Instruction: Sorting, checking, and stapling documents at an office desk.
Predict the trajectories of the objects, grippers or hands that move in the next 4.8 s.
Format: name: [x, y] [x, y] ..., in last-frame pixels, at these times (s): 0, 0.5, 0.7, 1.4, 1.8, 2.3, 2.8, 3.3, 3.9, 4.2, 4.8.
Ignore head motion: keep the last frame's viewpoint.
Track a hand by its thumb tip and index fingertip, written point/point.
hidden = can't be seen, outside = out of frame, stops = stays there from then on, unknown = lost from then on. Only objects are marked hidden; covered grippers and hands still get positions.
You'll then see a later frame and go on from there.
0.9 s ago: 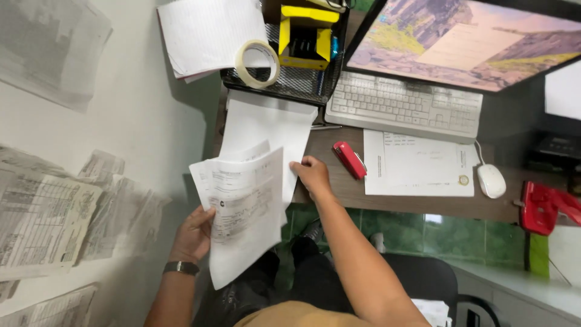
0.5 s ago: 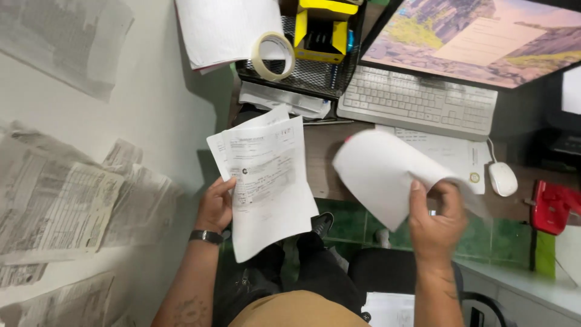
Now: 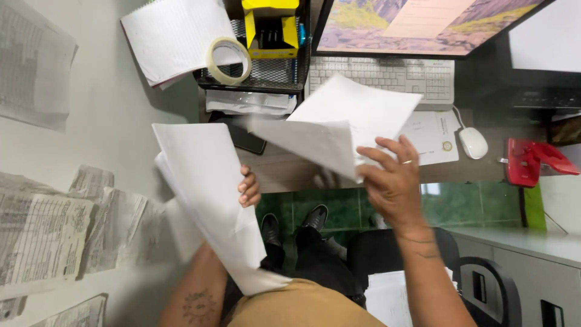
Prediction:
stack of printed forms with small receipt: [213, 200] [208, 196] [206, 198] [312, 233] [300, 160] [305, 167] [296, 153] [299, 167] [269, 147] [262, 156] [263, 139]
white printed document sheets: [340, 127] [324, 169] [368, 199] [387, 238] hidden hidden hidden hidden hidden hidden hidden
left hand: [221, 172]/[244, 173] [209, 184]/[238, 176] [210, 173]/[245, 174] [306, 168]/[310, 158] [267, 116]/[269, 109] [281, 151]/[263, 126] [278, 181]/[282, 159] [249, 184]/[254, 166] [222, 157]/[221, 149] [220, 170]/[216, 167] [225, 164]/[221, 156]
right hand: [368, 175]/[359, 171] [356, 173]/[355, 172] [381, 173]/[379, 170] [343, 160]/[320, 156] [370, 168]/[327, 161] [344, 175]/[336, 164] [341, 179]/[344, 158] [342, 166]/[328, 150] [347, 151]/[340, 143] [326, 159]/[321, 145] [311, 147]/[315, 139]

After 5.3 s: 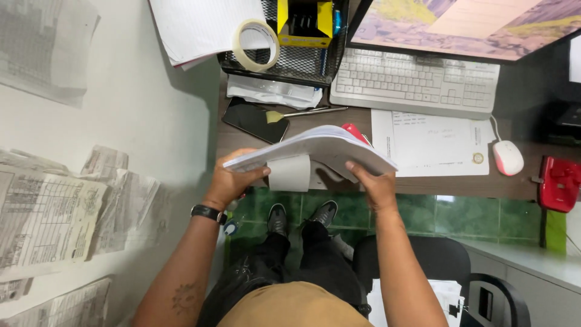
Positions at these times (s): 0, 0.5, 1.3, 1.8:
stack of printed forms with small receipt: [309, 153] [305, 148] [304, 156] [300, 162]
left hand: [264, 170]/[258, 155] [260, 158]/[255, 147] [263, 164]/[255, 150] [258, 164]/[253, 157]
right hand: [350, 167]/[355, 157] [356, 169]/[361, 157] [353, 173]/[357, 162] [345, 180]/[346, 172]

